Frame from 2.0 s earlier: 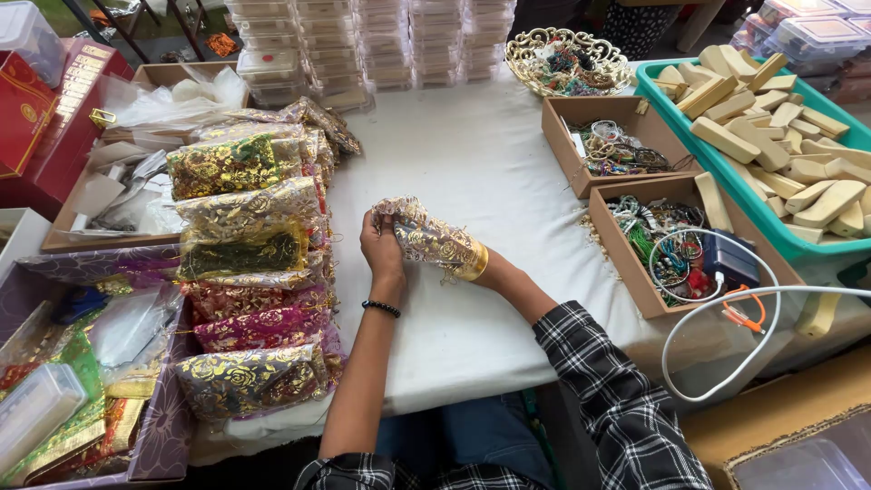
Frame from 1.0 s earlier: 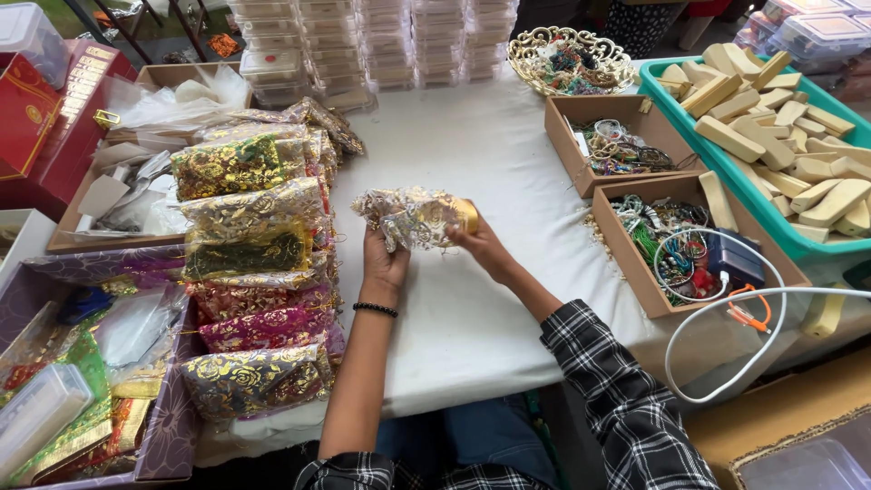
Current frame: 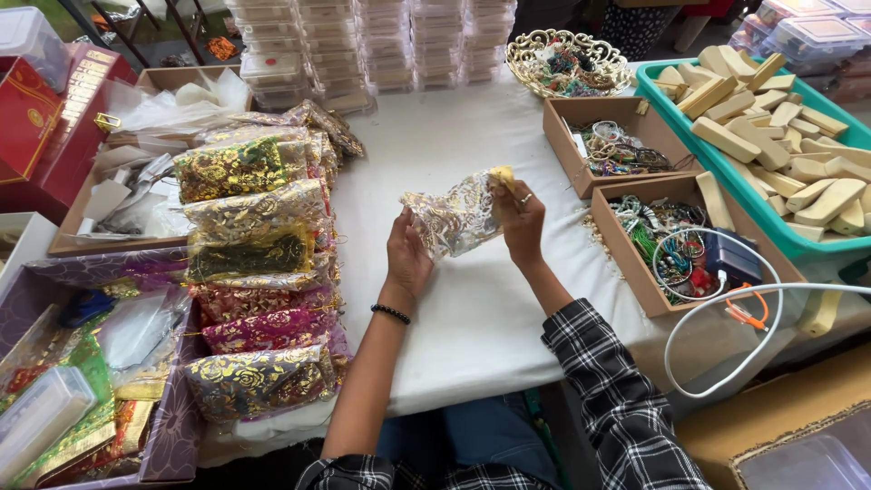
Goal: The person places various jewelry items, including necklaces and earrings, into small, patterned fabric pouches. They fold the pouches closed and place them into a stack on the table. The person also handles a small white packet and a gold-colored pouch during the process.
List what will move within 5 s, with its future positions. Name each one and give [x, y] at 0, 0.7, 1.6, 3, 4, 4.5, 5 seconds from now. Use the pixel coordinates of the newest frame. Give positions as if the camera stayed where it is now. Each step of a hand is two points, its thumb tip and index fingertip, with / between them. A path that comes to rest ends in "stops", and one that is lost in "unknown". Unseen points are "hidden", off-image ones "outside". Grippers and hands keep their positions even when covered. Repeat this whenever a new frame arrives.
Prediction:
white and gold patterned pouch: [457, 215] [461, 235] [457, 219] [458, 219] [457, 212] [454, 217] [454, 220]
left hand: [404, 209]/[423, 201] [451, 228]/[446, 224] [431, 212]/[434, 207] [427, 208]/[434, 210] [419, 210]/[420, 196] [417, 209]/[408, 185] [423, 213]/[409, 192]
right hand: [498, 188]/[493, 188] [474, 212]/[474, 199] [498, 197]/[495, 190] [483, 200]/[497, 210] [498, 192]/[499, 188] [493, 198]/[489, 183] [490, 203]/[488, 193]

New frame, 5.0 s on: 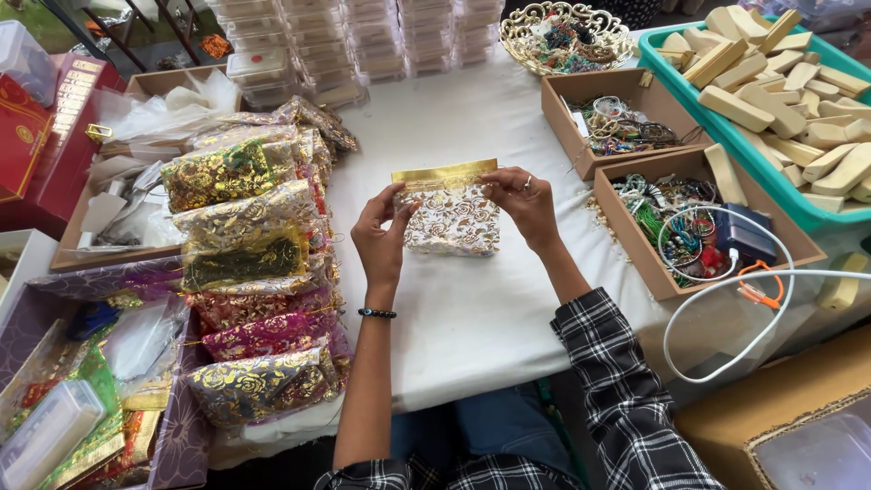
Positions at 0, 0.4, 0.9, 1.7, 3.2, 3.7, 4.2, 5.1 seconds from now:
left hand: [417, 204]/[401, 183] [415, 204]/[412, 189] [418, 206]/[411, 184] [408, 208]/[403, 193] [413, 201]/[394, 188] [406, 205]/[412, 199] [396, 201]/[401, 192] [411, 219]/[403, 198]
right hand: [486, 190]/[483, 179] [488, 188]/[485, 180] [489, 190]/[484, 180] [488, 189]/[490, 168] [496, 176]/[496, 176] [494, 177]/[492, 174] [479, 210]/[473, 195] [480, 208]/[479, 193]

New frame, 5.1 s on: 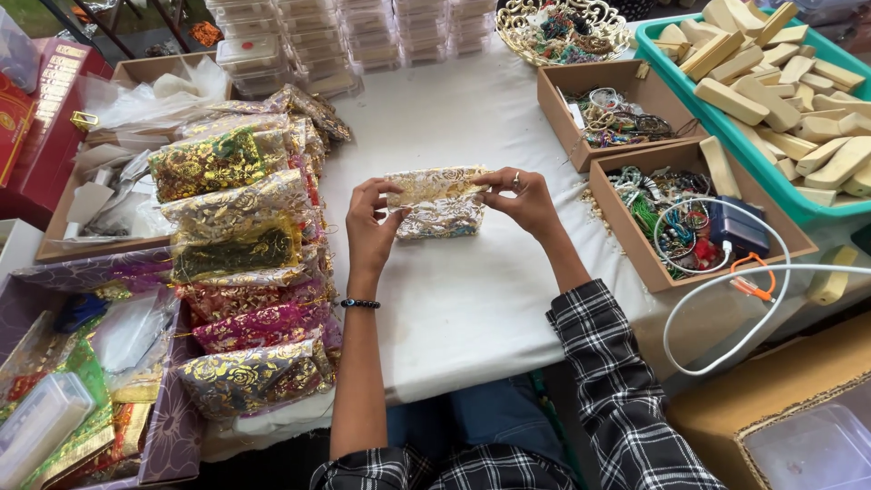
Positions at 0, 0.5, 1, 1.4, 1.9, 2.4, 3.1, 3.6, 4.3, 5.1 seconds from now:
white and gold patterned pouch: [437, 203] [434, 205] [434, 206] [433, 206] [434, 208] [435, 215] [445, 234] [463, 224] [254, 71] [224, 108]
left hand: [409, 210]/[401, 189] [411, 213]/[406, 189] [409, 213]/[408, 205] [408, 208]/[407, 196] [402, 206]/[404, 193] [395, 199]/[391, 195] [436, 241]/[437, 233] [456, 245]/[448, 242] [453, 249]/[441, 249] [435, 267]/[420, 243]
right hand: [478, 199]/[477, 184] [472, 202]/[472, 185] [472, 204]/[472, 189] [471, 204]/[471, 189] [471, 198]/[472, 190] [472, 189]/[469, 189] [460, 212]/[463, 210] [476, 224]/[473, 210] [258, 67]/[272, 67] [250, 95]/[249, 88]

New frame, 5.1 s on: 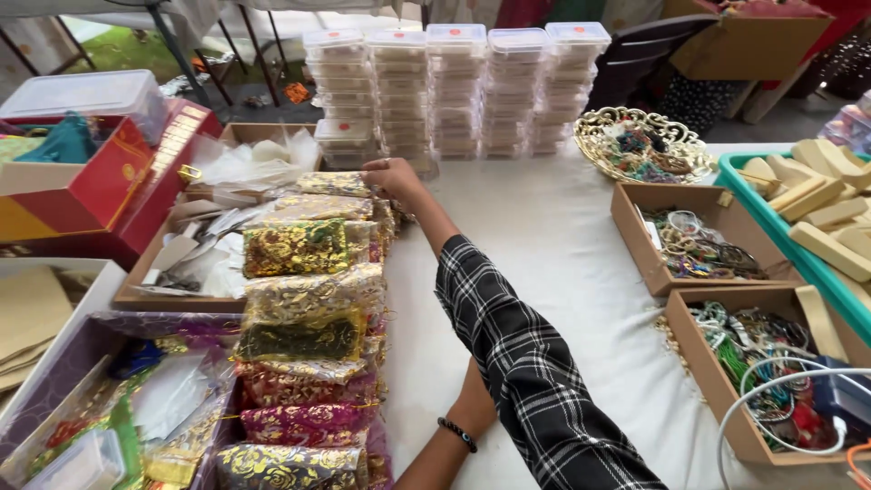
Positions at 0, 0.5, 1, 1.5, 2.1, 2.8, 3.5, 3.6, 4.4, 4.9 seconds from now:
white and gold patterned pouch: [335, 184] [364, 177] stops
green and gold patterned pouch: [120, 442] [120, 442] [185, 431] [231, 334] [504, 275] [516, 282] [527, 308] [530, 307] [537, 310] [539, 311]
beaded jewelry bunch with pink flower: hidden hidden hidden hidden hidden hidden hidden hidden [651, 233] [608, 280]
left hand: [517, 371]/[500, 339] [561, 374]/[557, 368] [566, 352]/[565, 348] [566, 340]/[568, 332] [558, 356]/[541, 356] [500, 313]/[505, 307] [539, 342]/[536, 336] [540, 340]/[538, 335] [544, 333]/[540, 329] [547, 338]/[547, 334]
right hand: [360, 175]/[358, 168] [319, 168]/[310, 163] [180, 382]/[180, 369] [285, 284]/[286, 279] [537, 264]/[539, 251] [555, 252]/[563, 239] [658, 244]/[669, 236] [661, 238]/[670, 232] [722, 200]/[694, 197] [664, 223]/[671, 224]

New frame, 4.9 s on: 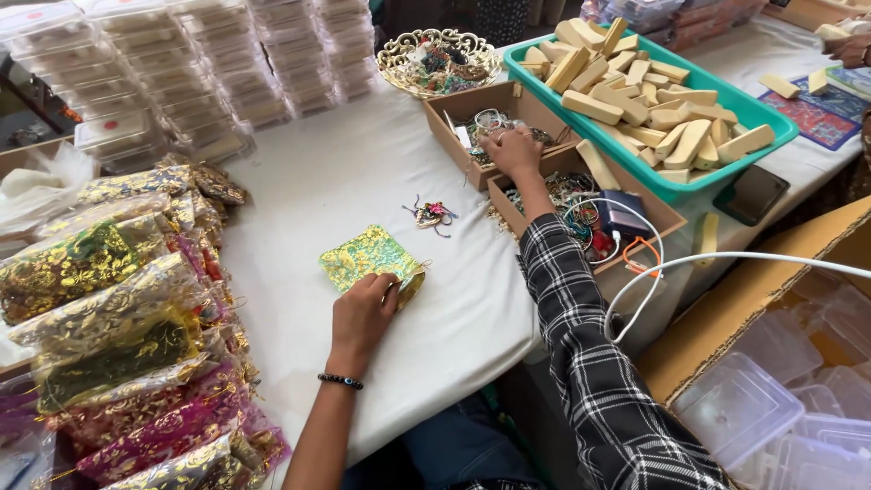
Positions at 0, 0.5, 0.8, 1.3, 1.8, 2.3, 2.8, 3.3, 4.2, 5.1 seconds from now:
green and gold patterned pouch: [372, 265] [367, 268] [382, 289] stops
beaded jewelry bunch with pink flower: [433, 214] [420, 204] [388, 237] [370, 252] [375, 246] [378, 252] [382, 252] [381, 256] [386, 250] [397, 249]
left hand: [396, 287]/[395, 284] [396, 276]/[392, 279] [377, 266]/[364, 244] [380, 264]/[367, 249] [375, 262]/[362, 247] [364, 252]/[364, 243] [353, 259]/[358, 236] [337, 253]/[382, 248] [344, 257]/[379, 248] [310, 259]/[371, 259]
right hand: [480, 144]/[489, 144] [426, 225]/[426, 205] [396, 241]/[384, 219] [383, 249]/[374, 226] [385, 242]/[378, 218] [385, 254]/[376, 227] [389, 252]/[378, 225] [389, 246]/[376, 229] [399, 221]/[382, 228] [407, 226]/[390, 222]

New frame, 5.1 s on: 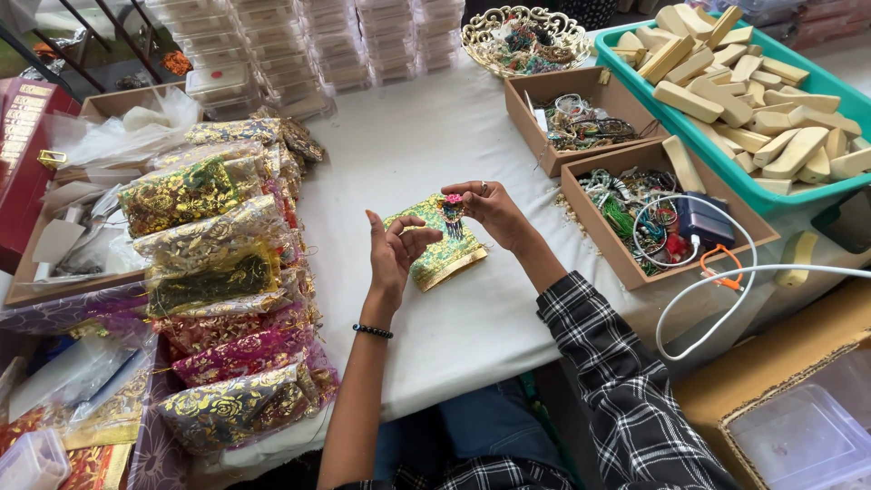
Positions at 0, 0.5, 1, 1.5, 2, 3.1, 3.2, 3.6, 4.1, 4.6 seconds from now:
beaded jewelry bunch with pink flower: [453, 212] [440, 226] [437, 241] [422, 230] [432, 238] [439, 252] [440, 257] [429, 252] [413, 228] [411, 225]
left hand: [367, 216]/[423, 224] [362, 215]/[410, 202] [361, 217]/[409, 204] [349, 215]/[394, 194] [360, 214]/[400, 201] [394, 219]/[450, 239] [397, 221]/[449, 239] [385, 218]/[442, 237] [377, 215]/[420, 221] [376, 215]/[412, 219]
right hand: [462, 195]/[445, 190] [447, 214]/[433, 204] [442, 235]/[430, 222] [468, 175]/[435, 204] [476, 166]/[419, 194] [474, 165]/[431, 189] [474, 165]/[430, 190] [444, 197]/[425, 194] [426, 241]/[421, 218] [425, 226]/[426, 213]

